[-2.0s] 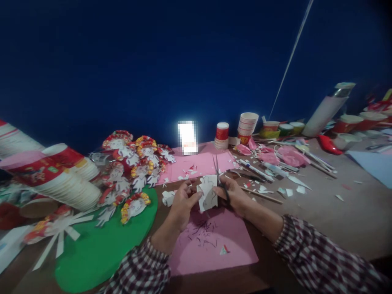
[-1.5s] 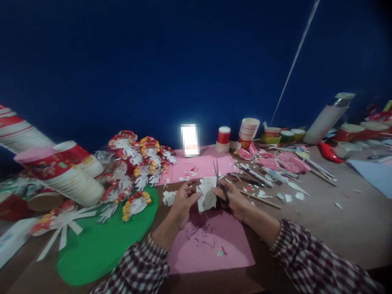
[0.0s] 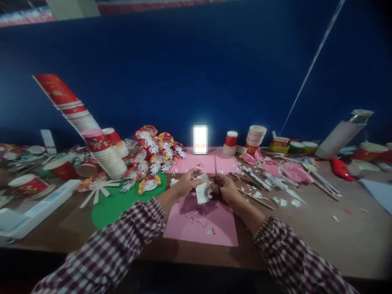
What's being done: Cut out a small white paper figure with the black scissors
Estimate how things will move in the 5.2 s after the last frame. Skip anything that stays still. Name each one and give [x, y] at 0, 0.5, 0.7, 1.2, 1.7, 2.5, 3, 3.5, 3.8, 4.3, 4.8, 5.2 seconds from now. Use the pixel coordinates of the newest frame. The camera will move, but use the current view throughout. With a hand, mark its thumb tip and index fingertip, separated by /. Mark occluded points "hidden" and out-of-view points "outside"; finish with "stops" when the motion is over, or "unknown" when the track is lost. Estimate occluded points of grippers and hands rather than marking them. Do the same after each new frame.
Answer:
small white paper figure: [203, 189] [205, 181] [205, 181] [205, 180] [204, 181] [202, 184] [202, 184] [204, 183] [202, 183] [202, 184] [202, 183] [197, 180]
left hand: [205, 180]/[203, 172] [214, 186]/[211, 178] [212, 186]/[210, 180] [210, 184]/[208, 177] [210, 181]/[206, 176] [209, 183]/[207, 177] [209, 182]/[206, 177] [209, 182]/[206, 177] [209, 182]/[205, 176] [209, 183]/[205, 176] [208, 183]/[206, 176] [204, 179]/[200, 174]

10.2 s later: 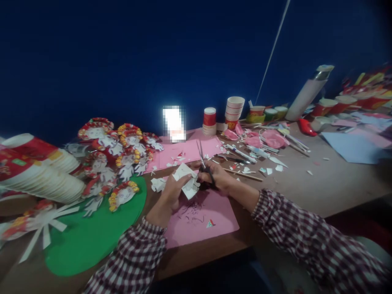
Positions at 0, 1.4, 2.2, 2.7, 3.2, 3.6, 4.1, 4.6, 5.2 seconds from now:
black scissors: [203, 163] [204, 165] [197, 174] [194, 182] stops
small white paper figure: [186, 180] [188, 179] [172, 168] [167, 167] [170, 168] [171, 169] [174, 169] [176, 171] [178, 173]
left hand: [194, 174]/[191, 170] [194, 176]/[195, 166] [178, 167]/[173, 163] [173, 165]/[168, 161] [177, 166]/[171, 162] [178, 166]/[173, 163] [180, 168]/[176, 163] [182, 170]/[176, 165] [183, 172]/[178, 165]
right hand: [197, 178]/[195, 167] [197, 177]/[195, 168] [194, 182]/[192, 182] [193, 192]/[193, 195] stops

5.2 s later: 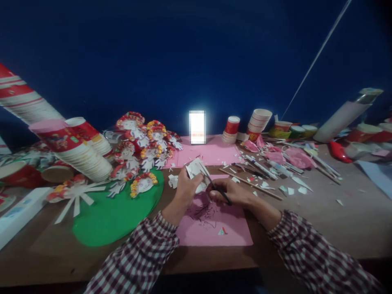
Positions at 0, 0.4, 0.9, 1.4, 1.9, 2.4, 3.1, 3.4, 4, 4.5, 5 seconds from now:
black scissors: [214, 185] [215, 186] [215, 183] [215, 182] [214, 183] [214, 183] [213, 184] [213, 184] [215, 183] [216, 181] [216, 175]
left hand: [202, 173]/[197, 166] [202, 173]/[196, 163] [205, 172]/[200, 168] [204, 173]/[200, 169] [204, 173]/[198, 166] [204, 172]/[200, 166] [203, 173]/[198, 167] [202, 174]/[197, 167] [203, 173]/[198, 166] [198, 166]/[196, 166] [193, 164]/[191, 163]
right hand: [210, 194]/[210, 195] [211, 195]/[209, 194] [212, 190]/[211, 194] [212, 192]/[210, 193] [211, 193]/[209, 194] [211, 196]/[210, 195] [210, 195]/[210, 195] [210, 194]/[209, 194] [210, 193]/[210, 193] [212, 189]/[211, 188] [215, 180]/[210, 186]

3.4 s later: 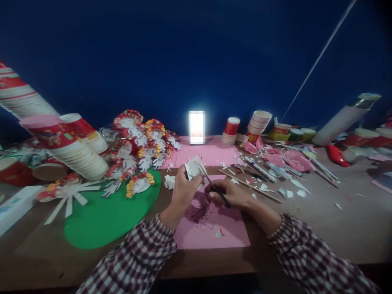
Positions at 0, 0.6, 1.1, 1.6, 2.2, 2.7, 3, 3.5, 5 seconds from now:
black scissors: [212, 185] [214, 185] [215, 183] [215, 177] [214, 181] [214, 180] stops
left hand: [201, 175]/[195, 167] [202, 174]/[197, 167] [197, 167]/[194, 167] [191, 164]/[189, 164] [192, 166]/[191, 167] [194, 165]/[192, 166] [194, 165]/[192, 168] [199, 167]/[196, 168] [198, 167]/[193, 169]
right hand: [208, 196]/[207, 196] [209, 195]/[208, 195] [211, 191]/[209, 189] [214, 181]/[209, 187] [212, 186]/[211, 194] [212, 186]/[214, 194] [211, 187]/[214, 194] [211, 184]/[211, 192] [209, 185]/[211, 192]

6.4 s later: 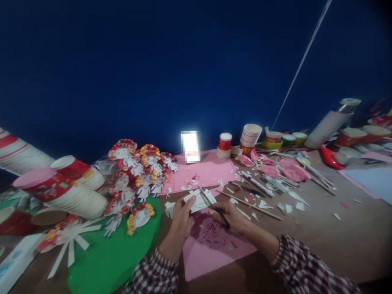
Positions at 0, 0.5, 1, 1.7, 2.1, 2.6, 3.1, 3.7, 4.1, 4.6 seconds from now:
black scissors: [211, 206] [214, 205] [209, 218] [212, 212] [212, 220] [222, 221] [214, 208] [211, 213] [208, 221] [208, 215]
small white paper figure: [200, 199] [194, 195] [197, 195] [196, 197] [195, 194] stops
right hand: [207, 213]/[215, 219] [211, 212]/[211, 216] [206, 233]/[208, 230] [207, 227]/[211, 214] [207, 244]/[206, 220] [217, 242]/[205, 207] [209, 221]/[223, 216] [213, 229]/[218, 216] [210, 233]/[212, 220] [207, 229]/[207, 220]

